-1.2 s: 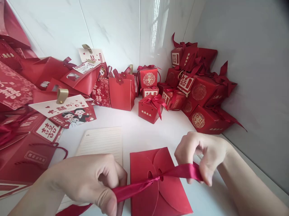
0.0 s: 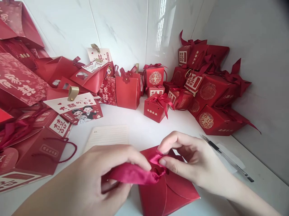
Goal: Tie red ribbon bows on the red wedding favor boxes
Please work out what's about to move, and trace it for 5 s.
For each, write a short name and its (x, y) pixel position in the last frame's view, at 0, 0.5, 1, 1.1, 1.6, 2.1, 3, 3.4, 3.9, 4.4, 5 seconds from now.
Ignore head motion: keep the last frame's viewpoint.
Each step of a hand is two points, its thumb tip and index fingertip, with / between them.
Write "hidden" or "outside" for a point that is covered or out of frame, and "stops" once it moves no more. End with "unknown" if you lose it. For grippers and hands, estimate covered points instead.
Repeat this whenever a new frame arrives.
red satin ribbon: (147, 173) (154, 174) (154, 168) (154, 170) (160, 172) (161, 169) (164, 173) (163, 174) (163, 173) (160, 168) (159, 167)
right hand: (158, 160)/(161, 157) (156, 169)/(152, 166) (160, 177)/(169, 166) (160, 177)/(169, 166) (166, 173)/(175, 173) (168, 167)/(175, 166) (166, 168)/(169, 165) (165, 170)/(168, 169) (167, 169)/(172, 169) (166, 170)/(171, 169) (169, 181)/(171, 182)

